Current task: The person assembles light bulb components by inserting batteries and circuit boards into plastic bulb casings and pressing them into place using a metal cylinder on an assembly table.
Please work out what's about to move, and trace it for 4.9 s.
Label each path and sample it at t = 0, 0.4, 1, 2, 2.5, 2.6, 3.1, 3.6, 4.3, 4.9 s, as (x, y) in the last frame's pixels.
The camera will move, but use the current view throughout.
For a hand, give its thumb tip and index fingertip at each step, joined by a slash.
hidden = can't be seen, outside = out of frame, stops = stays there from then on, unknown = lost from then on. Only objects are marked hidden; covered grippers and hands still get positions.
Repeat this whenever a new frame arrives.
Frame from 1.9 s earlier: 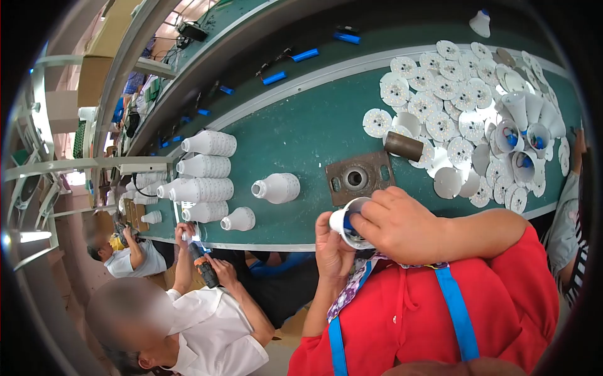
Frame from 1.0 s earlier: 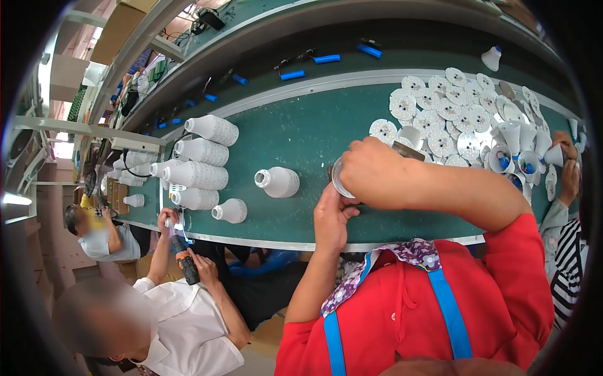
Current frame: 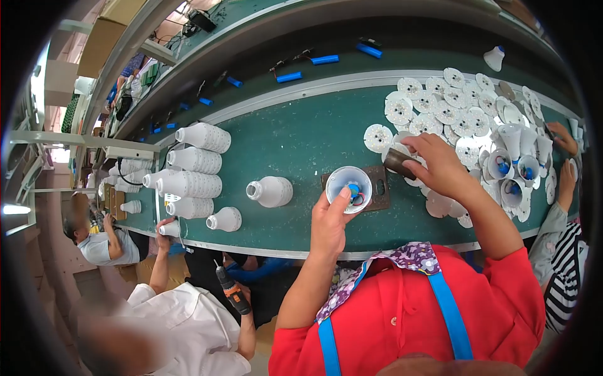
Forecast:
white plastic bulb casing: (349, 190) (348, 190) (348, 189) (345, 190) (345, 192) (346, 192) (347, 190) (349, 188) (413, 176) (542, 165)
brown metal cylinder: (399, 164) (399, 162) (369, 188) (347, 195) (345, 195) (345, 190) (343, 195) (399, 157) (403, 163) (406, 169)
blue battery with wired circuit board: (353, 192) (353, 191) (350, 188) (345, 200) (344, 201) (344, 197) (347, 194) (350, 192) hidden hidden
left hand: (344, 190)/(350, 180) (344, 190)/(348, 181) (344, 189)/(349, 179) (317, 186)/(348, 176) (315, 187)/(349, 178) (316, 187)/(350, 179) (317, 187)/(349, 177) (357, 202)/(327, 176) (406, 198)/(404, 172) (420, 209)/(420, 193)
right hand: (411, 165)/(407, 143) (407, 176)/(402, 147) (380, 208)/(364, 169) (362, 212)/(336, 185) (364, 207)/(335, 185) (361, 209)/(333, 181) (360, 205)/(333, 184) (405, 170)/(399, 145) (416, 208)/(430, 149) (539, 171)/(551, 166)

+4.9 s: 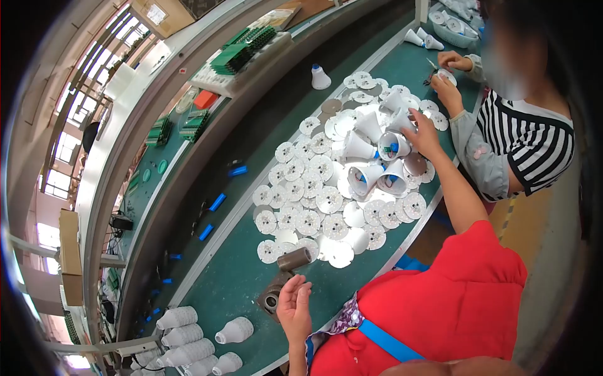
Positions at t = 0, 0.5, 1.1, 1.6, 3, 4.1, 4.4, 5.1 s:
white plastic bulb casing: (234, 331) (234, 331) (234, 331) (234, 331) (229, 346) (280, 322) (283, 322) (278, 321)
blue battery with wired circuit board: (237, 171) (237, 171) (240, 192) (284, 279) (292, 305) (314, 311) (314, 313) (298, 306)
left hand: (302, 289)/(297, 277) (290, 289)/(283, 278) (249, 286)/(240, 274) (254, 320)/(252, 307) (220, 364)/(203, 358) (269, 340)/(248, 332) (273, 341)/(251, 333) (269, 339)/(246, 335)
right hand: (403, 130)/(409, 110) (289, 123)/(285, 115) (223, 197)/(216, 187) (248, 298)/(249, 296) (245, 322)/(251, 326) (271, 328)/(270, 333) (271, 328)/(269, 334) (271, 334)/(264, 333)

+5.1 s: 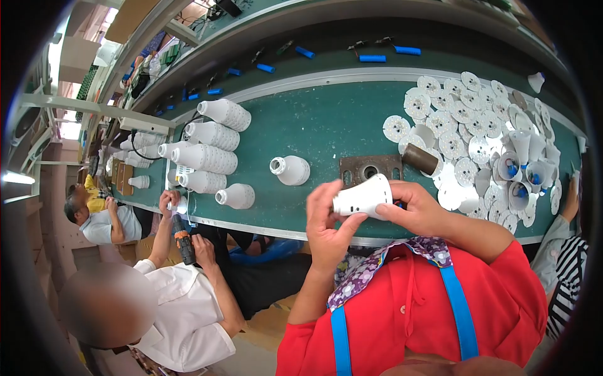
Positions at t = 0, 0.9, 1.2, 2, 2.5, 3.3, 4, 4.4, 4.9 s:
white plastic bulb casing: (366, 198) (348, 200) (343, 194) (351, 211) (352, 216) (354, 213) (381, 192) (366, 173) (363, 176)
blue battery with wired circuit board: (398, 203) (385, 199) (394, 182) (384, 208) (373, 199) (363, 202) (380, 187) (377, 181) (373, 175)
left hand: (360, 212)/(340, 187) (321, 212)/(329, 189) (325, 208)/(319, 187) (331, 220)/(335, 191) (340, 218)/(350, 193) (342, 212)/(342, 199) (359, 194)/(364, 186) (355, 174)/(362, 171) (359, 170)/(360, 157)
right hand: (380, 210)/(365, 202) (388, 211)/(384, 195) (394, 204)/(391, 191) (390, 225)/(386, 194) (393, 225)/(385, 203) (386, 227)/(376, 206) (400, 205)/(393, 191) (385, 181)/(376, 169) (375, 176)/(363, 155)

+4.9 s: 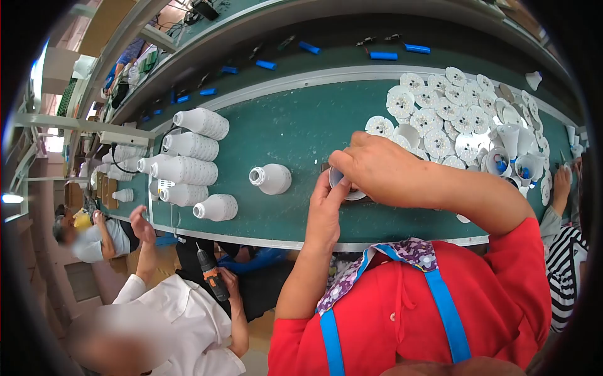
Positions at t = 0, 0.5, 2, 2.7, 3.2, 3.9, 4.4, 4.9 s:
white plastic bulb casing: (347, 182) (351, 177) (352, 175) (351, 176) (349, 177) (329, 162) (455, 153) (536, 166)
brown metal cylinder: (404, 159) (400, 158) (351, 182) (352, 177) (349, 178) (398, 159) (402, 162) (405, 165)
blue battery with wired circuit board: (357, 183) (353, 176) hidden hidden hidden (329, 163) hidden hidden
left hand: (342, 178)/(342, 164) (347, 177)/(344, 165) (325, 179)/(341, 169) (327, 177)/(343, 168) (325, 178)/(343, 169) (345, 178)/(330, 155) (433, 182)/(434, 161) (429, 198)/(428, 181)
right hand: (359, 184)/(345, 164) (407, 174)/(400, 144) (371, 193)/(341, 169) (370, 191)/(336, 165) (364, 189)/(338, 169) (405, 173)/(398, 145) (452, 178)/(471, 134) (548, 166)/(547, 165)

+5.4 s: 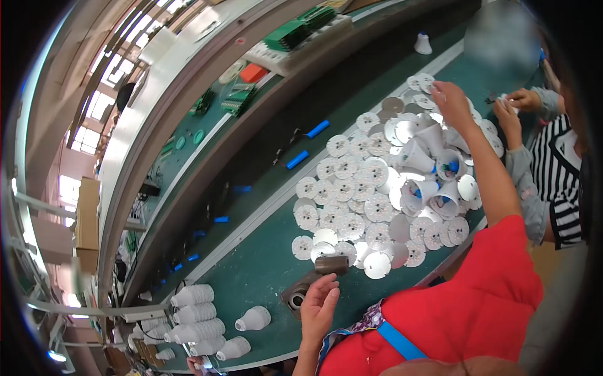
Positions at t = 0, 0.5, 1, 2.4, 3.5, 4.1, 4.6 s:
white plastic bulb casing: (253, 319) (253, 319) (253, 319) (282, 322) (312, 319) (319, 317) (318, 322)
blue battery with wired circuit board: (318, 129) (327, 125) (325, 257) hidden (337, 314) (345, 321) (333, 321)
left hand: (336, 291)/(332, 276) (318, 298)/(313, 284) (296, 298)/(286, 281) (267, 344)/(249, 333) (298, 341)/(280, 327) (303, 339)/(286, 325) (303, 343)/(285, 331)
right hand: (432, 89)/(434, 85) (298, 134)/(288, 126) (289, 245)/(279, 241) (288, 324)/(290, 326) (309, 338)/(295, 331) (320, 327)/(306, 328) (320, 332)/(304, 336)

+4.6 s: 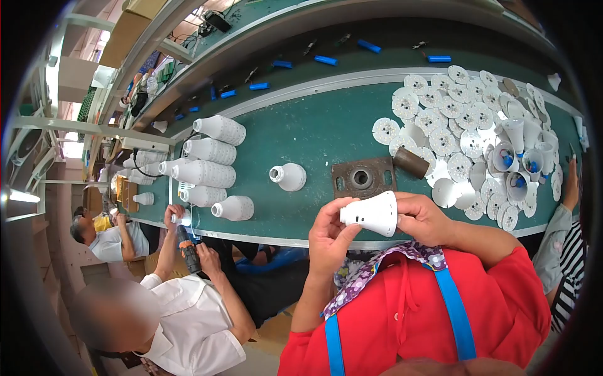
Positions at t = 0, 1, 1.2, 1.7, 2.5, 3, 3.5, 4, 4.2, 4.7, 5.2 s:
white plastic bulb casing: (371, 213) (341, 196) (331, 197) (354, 201) (352, 215) (374, 171) (350, 177) (345, 179) (343, 180) (356, 175) (358, 170)
blue battery with wired circuit board: (390, 220) (370, 203) (364, 201) (382, 207) (354, 210) (369, 174) hidden hidden hidden (355, 176) (357, 175)
left hand: (359, 227)/(349, 199) (315, 212)/(323, 201) (303, 220)/(298, 195) (328, 218)/(331, 208) (333, 211)/(327, 210) (354, 184)/(355, 172) (336, 173)/(346, 165) (337, 177)/(345, 173) (349, 181)/(351, 172) (348, 174)/(351, 165) (351, 175)/(352, 163)
right hand: (396, 219)/(373, 215) (385, 192)/(377, 183) (377, 195)/(369, 220) (382, 214)/(371, 201) (378, 226)/(366, 207) (389, 185)/(388, 176) (364, 183)/(362, 177) (362, 187)/(359, 180) (360, 189)/(357, 179) (366, 144)/(358, 128) (370, 159)/(358, 152)

